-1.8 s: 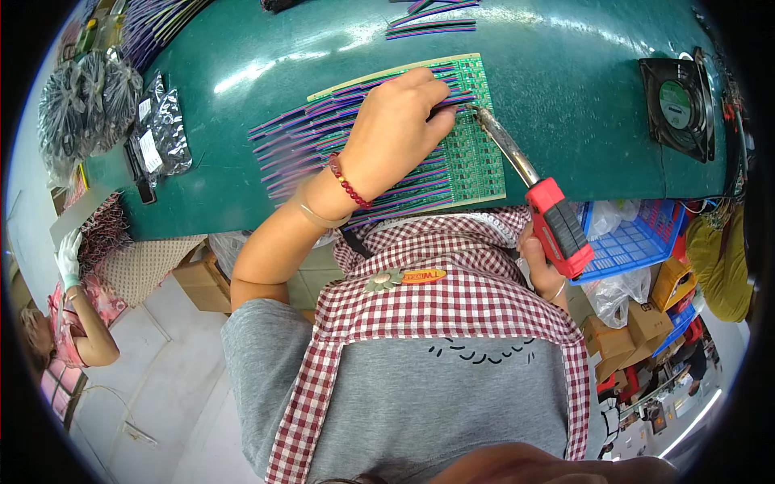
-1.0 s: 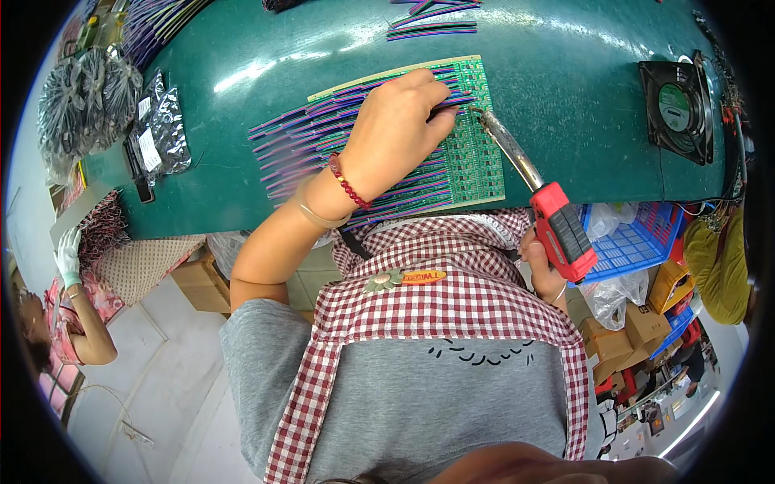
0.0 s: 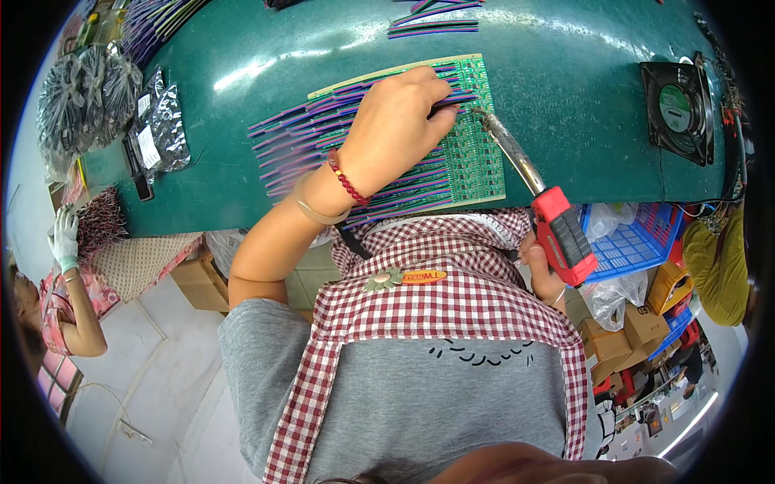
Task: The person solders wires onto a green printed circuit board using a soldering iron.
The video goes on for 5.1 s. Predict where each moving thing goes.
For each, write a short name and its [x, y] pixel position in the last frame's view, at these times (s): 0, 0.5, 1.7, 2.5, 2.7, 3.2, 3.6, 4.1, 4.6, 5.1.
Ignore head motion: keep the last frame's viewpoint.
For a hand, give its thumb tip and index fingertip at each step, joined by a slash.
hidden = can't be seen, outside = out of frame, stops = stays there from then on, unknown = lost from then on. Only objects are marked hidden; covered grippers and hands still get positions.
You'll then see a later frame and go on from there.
red and black soldering gun: [549, 202] [550, 203] [558, 201] [575, 204] [574, 207] [576, 205] [576, 204] [551, 204] [544, 199] [549, 205]
small bunch of purple-blue ribbon wires: [455, 98] [456, 97] [455, 97] [418, 89] [435, 95] [432, 88] [437, 106] [445, 103] stops
left hand: [452, 110]/[438, 104] [453, 110]/[437, 103] [453, 109]/[436, 103] [445, 96]/[429, 99] [461, 111]/[440, 111] [434, 95]/[441, 98] [444, 109]/[429, 106] [448, 118]/[438, 109] [452, 115]/[436, 108] [455, 112]/[433, 109]
right hand: [523, 249]/[525, 235] [524, 248]/[527, 234] [534, 245]/[545, 214] [543, 248]/[554, 210] [542, 252]/[555, 212] [543, 249]/[556, 209] [545, 250]/[554, 210] [526, 249]/[523, 238] [521, 244]/[520, 232] [525, 248]/[531, 219]

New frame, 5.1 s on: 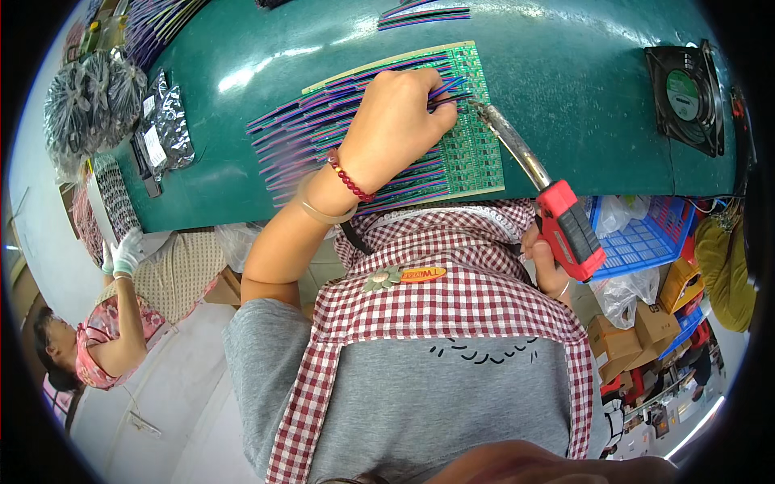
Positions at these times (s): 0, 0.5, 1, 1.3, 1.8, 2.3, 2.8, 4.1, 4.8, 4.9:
right hand: [530, 242]/[536, 212] [529, 240]/[532, 214] [530, 243]/[533, 221] [528, 242]/[529, 226] [532, 239]/[539, 209] [527, 239]/[527, 226] [535, 245]/[545, 206] [530, 246]/[531, 231] [535, 247]/[549, 208] [532, 248]/[541, 217]

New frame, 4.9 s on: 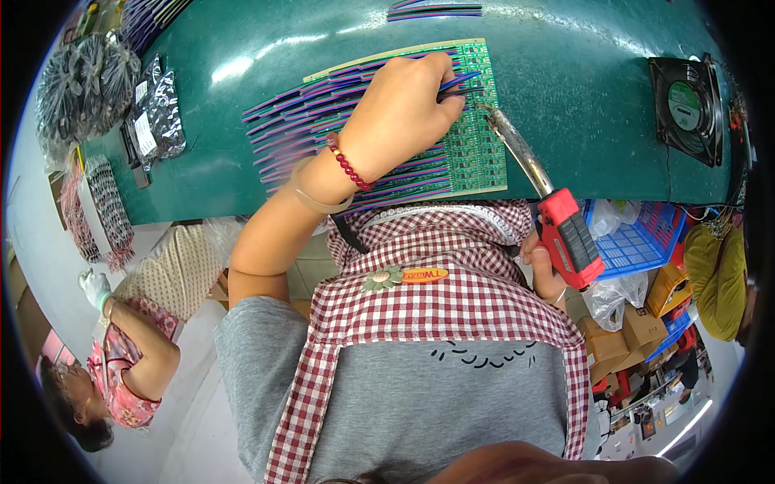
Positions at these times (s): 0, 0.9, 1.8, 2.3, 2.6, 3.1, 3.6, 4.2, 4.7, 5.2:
red and black soldering gun: [556, 204] [561, 207] [602, 203] [592, 206] [587, 203] [557, 207] [563, 210] [572, 215] [556, 214] [556, 216]
small bunch of purple-blue ribbon wires: [457, 83] [459, 84] [407, 98] [462, 109] [460, 116] [462, 115] stops
left hand: [459, 100]/[436, 87] [460, 101]/[438, 91] [444, 111]/[428, 100] [450, 120]/[451, 112] [452, 124]/[449, 112] [455, 124]/[447, 114] [453, 124]/[445, 113] [453, 123]/[447, 111] stops
right hand: [530, 249]/[539, 219] [534, 252]/[548, 212] [575, 251]/[574, 207] [568, 251]/[565, 212] [563, 250]/[560, 212] [532, 250]/[534, 230] [535, 254]/[540, 221] [541, 259]/[551, 214] [528, 255]/[533, 237] [529, 257]/[532, 238]

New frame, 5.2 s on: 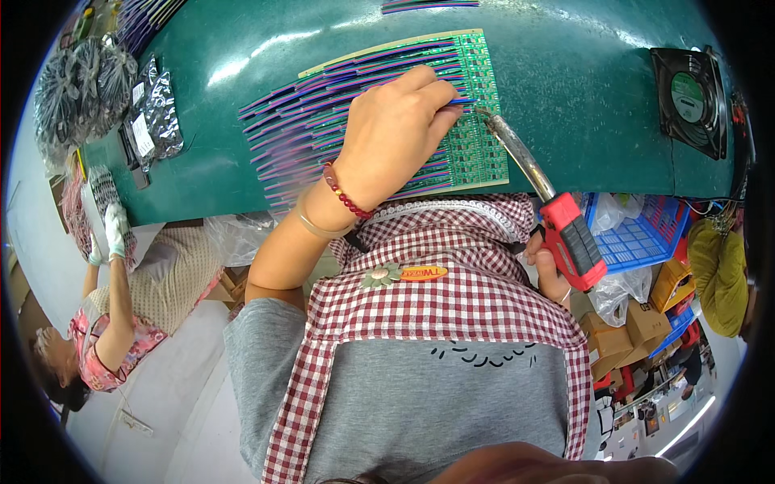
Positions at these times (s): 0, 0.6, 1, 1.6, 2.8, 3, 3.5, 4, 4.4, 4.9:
red and black soldering gun: [558, 209] [560, 208] [556, 209] [565, 213] [557, 210] [560, 209] [560, 207] [552, 206] [646, 234] [728, 167]
small bunch of purple-blue ribbon wires: [460, 100] [461, 100] [461, 98] [460, 99] [459, 102] [459, 102] [459, 102] [456, 105] [461, 100] [427, 104]
left hand: [452, 114]/[447, 101] [453, 114]/[445, 101] [453, 112]/[446, 99] [453, 112]/[445, 99] [452, 113]/[447, 99] [452, 113]/[447, 100] [451, 113]/[448, 101] [449, 114]/[445, 101] [455, 110]/[452, 98] [433, 112]/[425, 105]
right hand: [531, 252]/[534, 233] [530, 251]/[547, 215] [528, 249]/[533, 235] [534, 253]/[537, 238] [528, 251]/[532, 237] [531, 252]/[541, 226] [530, 250]/[536, 234] [525, 251]/[529, 237] [612, 275]/[616, 229] [718, 194]/[713, 180]

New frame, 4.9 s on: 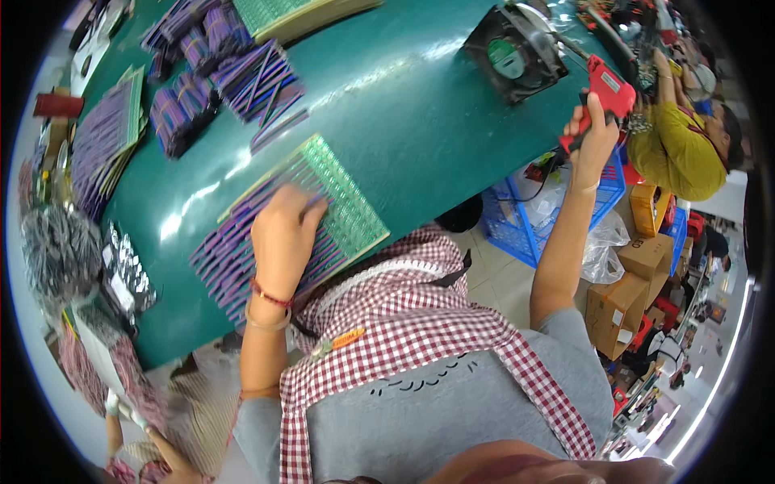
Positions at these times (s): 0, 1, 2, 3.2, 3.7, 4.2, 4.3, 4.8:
red and black soldering gun: [598, 73] [514, 189] [463, 212] [475, 219] [468, 222] [468, 223] [466, 224] [464, 209]
small bunch of purple-blue ribbon wires: [315, 200] [329, 197] [348, 214] [348, 210] stops
left hand: [321, 204]/[315, 201] [331, 204]/[325, 196] [330, 217]/[339, 202] stops
right hand: [603, 102]/[594, 96] [513, 241]/[502, 208] [468, 261]/[458, 229] [471, 270]/[462, 253] [467, 270]/[461, 255] [467, 272]/[463, 257] [467, 272]/[462, 255] [473, 260]/[462, 228]

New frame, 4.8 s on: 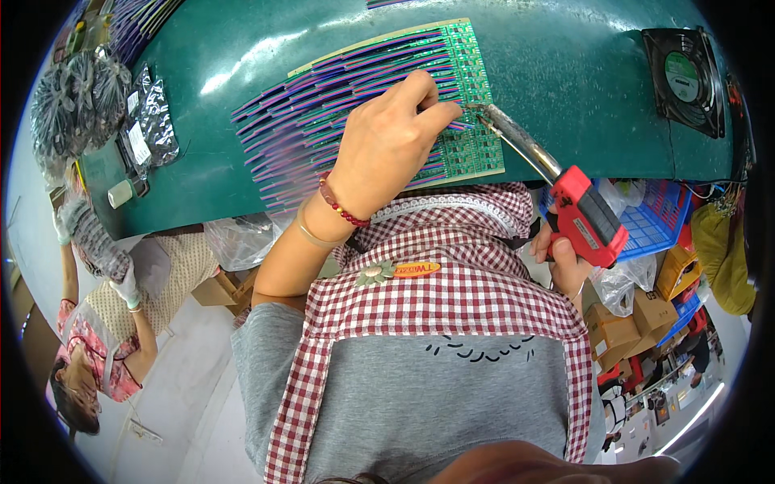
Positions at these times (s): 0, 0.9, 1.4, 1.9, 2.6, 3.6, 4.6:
red and black soldering gun: [569, 185] [578, 188] [564, 196] [573, 198] [564, 200] [569, 204] [561, 204]
right hand: [559, 244]/[555, 201] [564, 243]/[558, 201] [542, 247]/[544, 215] [552, 250]/[552, 207] [544, 248]/[543, 230] [547, 257]/[552, 214] [541, 254]/[541, 233]

